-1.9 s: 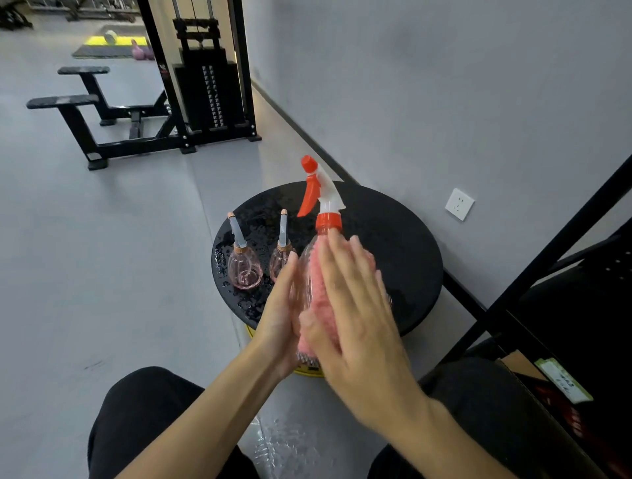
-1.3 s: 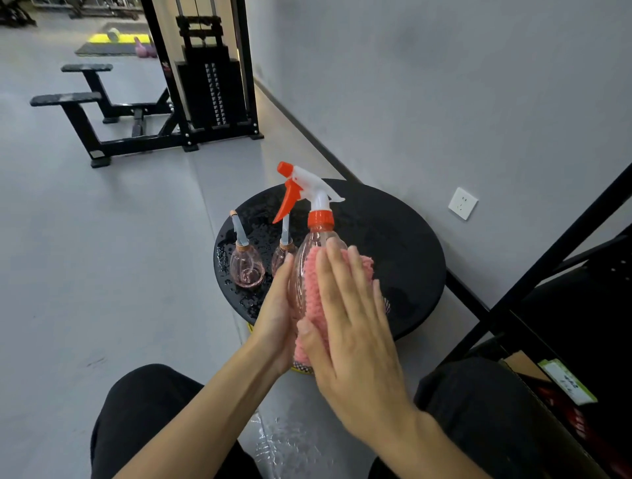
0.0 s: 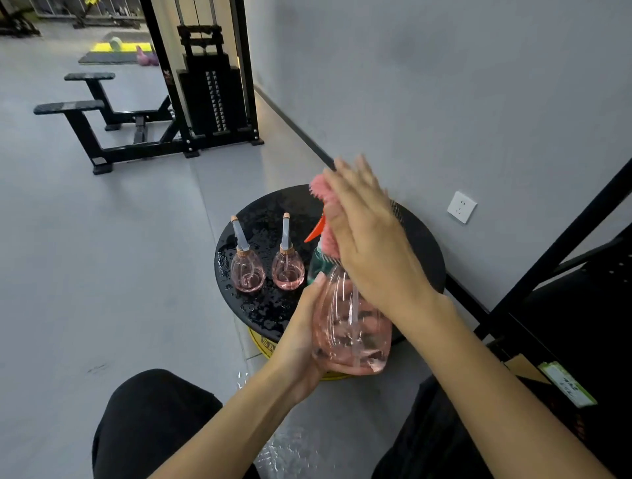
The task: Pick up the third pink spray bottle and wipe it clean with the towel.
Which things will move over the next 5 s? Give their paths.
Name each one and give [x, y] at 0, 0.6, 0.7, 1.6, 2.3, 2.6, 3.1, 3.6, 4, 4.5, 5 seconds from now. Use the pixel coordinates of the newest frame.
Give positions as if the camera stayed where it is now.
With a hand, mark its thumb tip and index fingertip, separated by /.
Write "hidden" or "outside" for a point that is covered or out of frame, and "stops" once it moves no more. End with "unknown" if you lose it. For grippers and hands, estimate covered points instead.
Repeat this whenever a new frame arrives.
pink spray bottle with red and white trigger: [348, 301] [340, 306] [339, 310] [335, 317] [351, 311] [328, 312] [328, 306] [324, 286] [322, 293] [323, 269] [325, 265]
pink towel: [326, 212] [338, 218] [338, 221] [337, 228] [331, 221] [352, 241] [337, 254] [338, 270] [330, 274] [317, 297] [314, 308]
left hand: [320, 273]/[364, 286] [315, 272]/[366, 294] [317, 274]/[368, 297] [318, 278]/[360, 288] [323, 281]/[376, 296] [316, 273]/[365, 292] [312, 277]/[356, 289] [304, 276]/[344, 280] [308, 278]/[345, 278] [302, 274]/[334, 280] [302, 274]/[338, 286]
right hand: [329, 198]/[331, 160] [308, 251]/[310, 201] [311, 256]/[311, 205] [301, 268]/[310, 212] [311, 241]/[338, 183] [324, 279]/[317, 223] [327, 282]/[324, 229] [330, 294]/[341, 231] [327, 295]/[334, 238] [320, 317]/[313, 264] [317, 334]/[308, 278]

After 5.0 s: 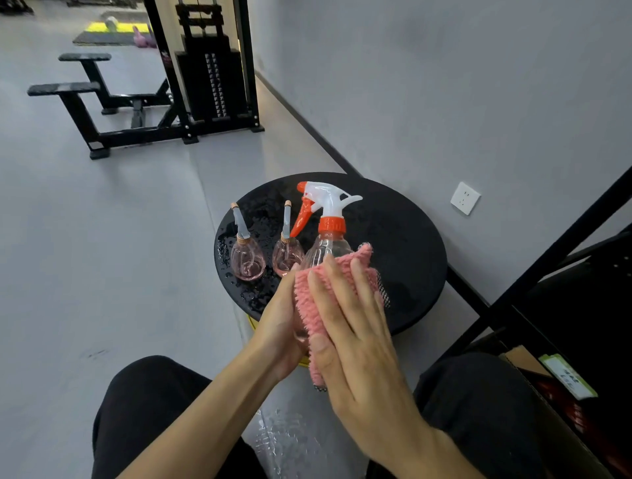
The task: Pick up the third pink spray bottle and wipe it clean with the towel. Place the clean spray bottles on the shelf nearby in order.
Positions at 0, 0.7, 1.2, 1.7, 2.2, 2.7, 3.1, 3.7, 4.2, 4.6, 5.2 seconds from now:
pink spray bottle with red and white trigger: [328, 253] [325, 284] [324, 289] [320, 289] [321, 290] [328, 268] [321, 278] [319, 285] [330, 284] [351, 245] [370, 260]
pink towel: [318, 296] [338, 260] [334, 260] [327, 269] [329, 282] [328, 299] [332, 297] [331, 303] [343, 294] [376, 319] [426, 287]
left hand: [305, 262]/[341, 275] [305, 261]/[348, 272] [308, 265]/[347, 276] [310, 260]/[354, 270] [310, 267]/[354, 277] [312, 271]/[351, 278] [311, 265]/[351, 271] [304, 267]/[344, 271] [321, 266]/[357, 275] [377, 255]/[364, 252] [380, 283]/[365, 256]
right hand: [321, 322]/[312, 265] [338, 271]/[347, 215] [340, 269]/[341, 221] [331, 281]/[334, 227] [334, 293]/[337, 239] [332, 316]/[338, 258] [332, 309]/[349, 251] [331, 315]/[348, 259] [350, 295]/[356, 248] [395, 282]/[379, 263] [436, 256]/[423, 247]

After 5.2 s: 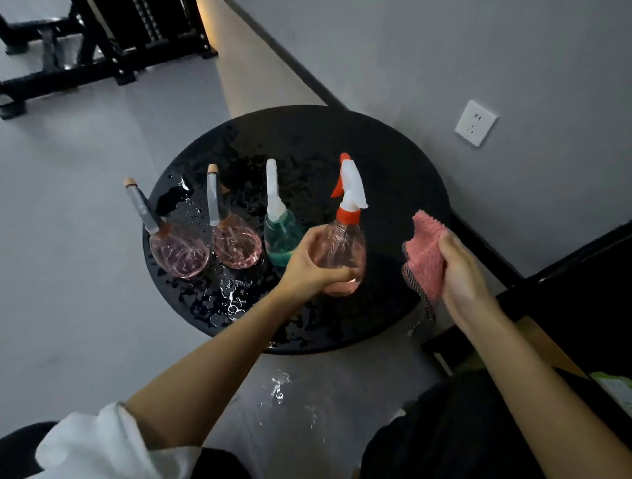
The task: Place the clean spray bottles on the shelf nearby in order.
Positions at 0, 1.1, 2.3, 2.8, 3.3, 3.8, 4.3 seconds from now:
pink spray bottle with red and white trigger: [343, 242] [341, 232] [344, 231] [343, 237] [372, 249] outside outside
pink towel: [425, 257] [385, 254] stops
left hand: [357, 277]/[336, 234] [355, 262]/[334, 224] [363, 231]/[341, 199] [355, 239]/[352, 223] [394, 255]/[390, 231] outside outside
right hand: [439, 231]/[419, 216] [379, 266]/[389, 237] [394, 259]/[404, 243] [399, 258]/[406, 242] [462, 261]/[457, 239] outside outside

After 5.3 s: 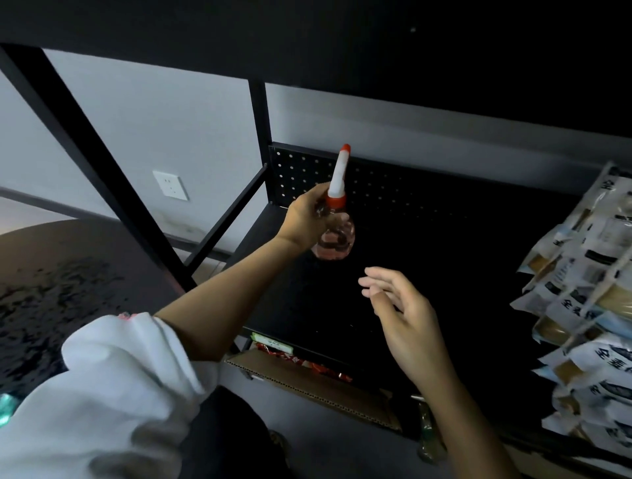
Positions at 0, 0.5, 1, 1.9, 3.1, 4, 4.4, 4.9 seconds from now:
green spray bottle: outside outside outside outside [180, 360] [383, 237] [385, 231] [382, 228]
left hand: [343, 216]/[335, 194] [180, 268]/[187, 260] outside outside [197, 345]/[196, 300] [398, 218]/[390, 208] [397, 211]/[389, 193] [330, 244]/[334, 234]
right hand: [370, 289]/[360, 271] [253, 293]/[238, 275] [18, 379]/outside outside [291, 330]/[276, 312] [437, 303]/[426, 286] [419, 299]/[408, 284] [375, 288]/[362, 270]

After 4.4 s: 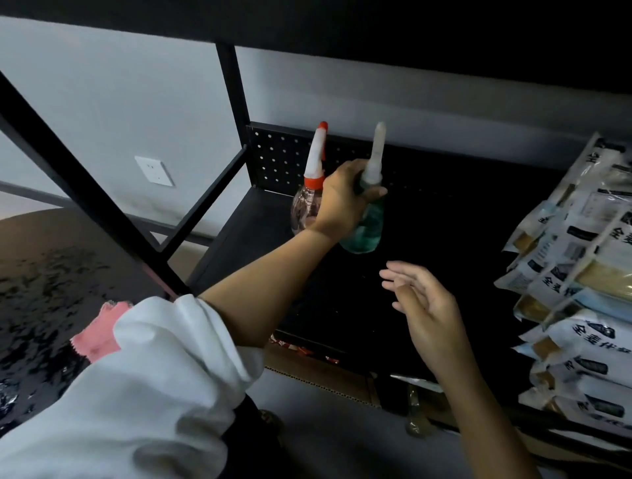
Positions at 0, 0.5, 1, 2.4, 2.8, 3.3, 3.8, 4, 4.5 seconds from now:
pink spray bottle with grey trigger: outside outside outside outside outside [184, 309] [292, 254] [299, 253] [300, 252]
left hand: [378, 190]/[369, 172] [304, 226]/[308, 215] outside/[11, 294] outside outside [116, 307]/[103, 247] [292, 239]/[276, 202] [306, 236]/[286, 204] [295, 242]/[273, 199]
right hand: [396, 280]/[384, 264] [348, 269]/[333, 252] [146, 298]/[122, 286] outside outside [250, 299]/[229, 284] [356, 295]/[340, 274] [367, 297]/[352, 281] [352, 297]/[336, 279]

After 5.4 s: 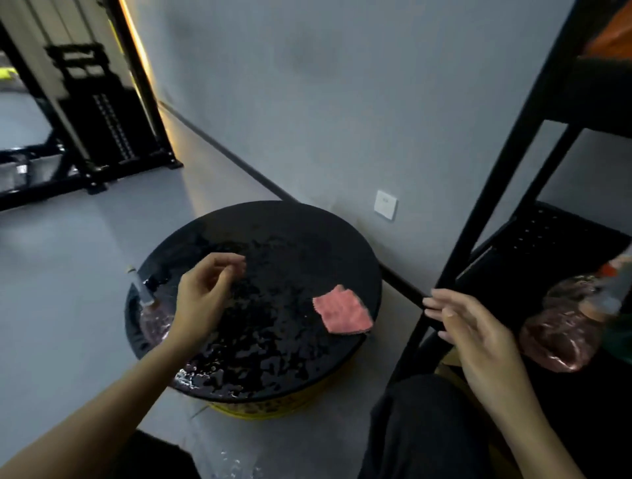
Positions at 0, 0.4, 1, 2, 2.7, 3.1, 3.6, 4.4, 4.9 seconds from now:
pink spray bottle with grey trigger: [571, 331] [571, 331] [571, 331] [571, 331] [571, 331] [571, 331] [571, 331] [571, 331] [554, 327]
pink spray bottle with grey trigger: [154, 316] [154, 316] [165, 318] [230, 292] [473, 335] [625, 384] outside outside outside
left hand: [233, 266]/[247, 262] [137, 287]/[130, 270] [160, 293]/[141, 270] [229, 277]/[203, 234] [490, 322]/[478, 264] [631, 367]/outside outside outside [602, 362]/[562, 298]
right hand: [443, 310]/[429, 294] [377, 304]/[357, 288] [364, 309]/[348, 296] [385, 308]/[372, 293] outside/[619, 343] outside outside outside outside

